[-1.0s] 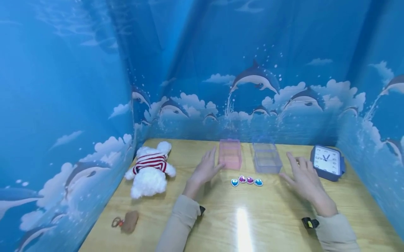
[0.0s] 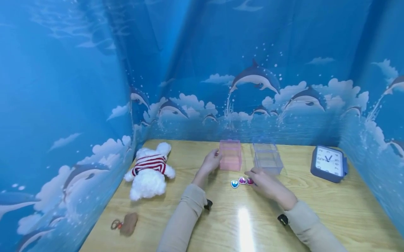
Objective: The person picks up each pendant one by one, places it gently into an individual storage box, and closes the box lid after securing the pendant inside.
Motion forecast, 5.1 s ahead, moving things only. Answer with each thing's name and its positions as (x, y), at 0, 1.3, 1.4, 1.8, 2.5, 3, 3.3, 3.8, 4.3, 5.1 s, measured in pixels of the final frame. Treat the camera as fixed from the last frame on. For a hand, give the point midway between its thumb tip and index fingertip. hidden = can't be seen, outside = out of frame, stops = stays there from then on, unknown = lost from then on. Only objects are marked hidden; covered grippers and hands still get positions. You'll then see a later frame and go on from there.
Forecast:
pink heart pendant: (250, 181) (249, 173) (249, 173) (246, 166) (236, 157) (230, 154) (227, 155) (223, 159) stops
right hand: (248, 180) (247, 175) (245, 174) (242, 167) (232, 158) (227, 157) (224, 158) (223, 156) (229, 151) (241, 163)

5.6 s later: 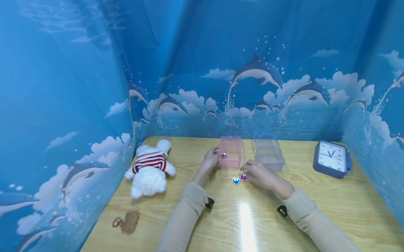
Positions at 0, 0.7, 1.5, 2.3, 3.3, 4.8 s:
pink heart pendant: (244, 177) (244, 177) (245, 174) (242, 161) (234, 151) hidden
right hand: (243, 174) (241, 178) (243, 176) (239, 162) (231, 152) (232, 156)

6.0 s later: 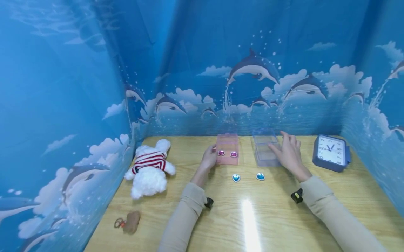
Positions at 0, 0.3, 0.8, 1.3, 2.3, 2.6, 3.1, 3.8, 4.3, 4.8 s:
blue heart pendant: (260, 176) (260, 176) (260, 176) (260, 176) (261, 176) (262, 175) (259, 161) (258, 152) stops
left hand: (216, 148) (216, 145) (242, 153) (264, 174) (260, 178) (262, 175) (260, 161) (259, 153) stops
right hand: (275, 137) (277, 142) (272, 148) (273, 148) (272, 149) (273, 150) (272, 151) stops

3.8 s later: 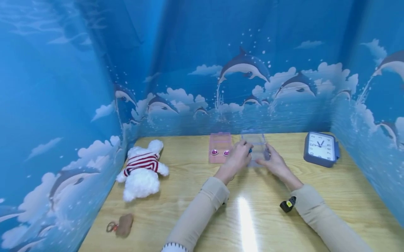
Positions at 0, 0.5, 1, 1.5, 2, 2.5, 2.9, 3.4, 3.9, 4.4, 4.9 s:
blue heart pendant: (229, 176) (229, 176) (229, 176) (229, 176) (229, 176) (229, 176) (229, 176) (230, 177) (232, 177) (235, 170) (238, 162)
left hand: (251, 151) (252, 149) (250, 150) (249, 152) (248, 153) (247, 146) (238, 156) (234, 172) (231, 175) (231, 173) (238, 163)

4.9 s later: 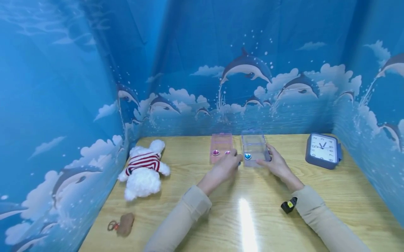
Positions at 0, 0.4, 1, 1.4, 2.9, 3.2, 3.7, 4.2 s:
blue heart pendant: (239, 163) (245, 159) (253, 152) (257, 152) (259, 158) stops
left hand: (240, 163) (247, 157) (254, 154) (257, 154) (260, 155) (257, 150) (247, 134) (246, 135)
right hand: (262, 151) (262, 151) (263, 151) (263, 151) (263, 152) (264, 150) (270, 136) (268, 134)

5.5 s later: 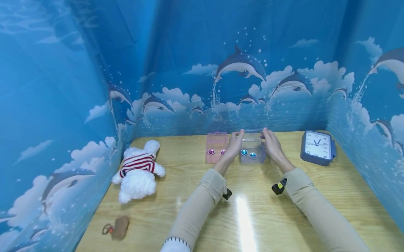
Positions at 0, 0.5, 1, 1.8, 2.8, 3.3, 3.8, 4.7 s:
left hand: (241, 131) (242, 136) (242, 138) (243, 143) (216, 132) (204, 135) stops
right hand: (263, 129) (263, 134) (263, 136) (264, 139) (252, 124) (227, 131) stops

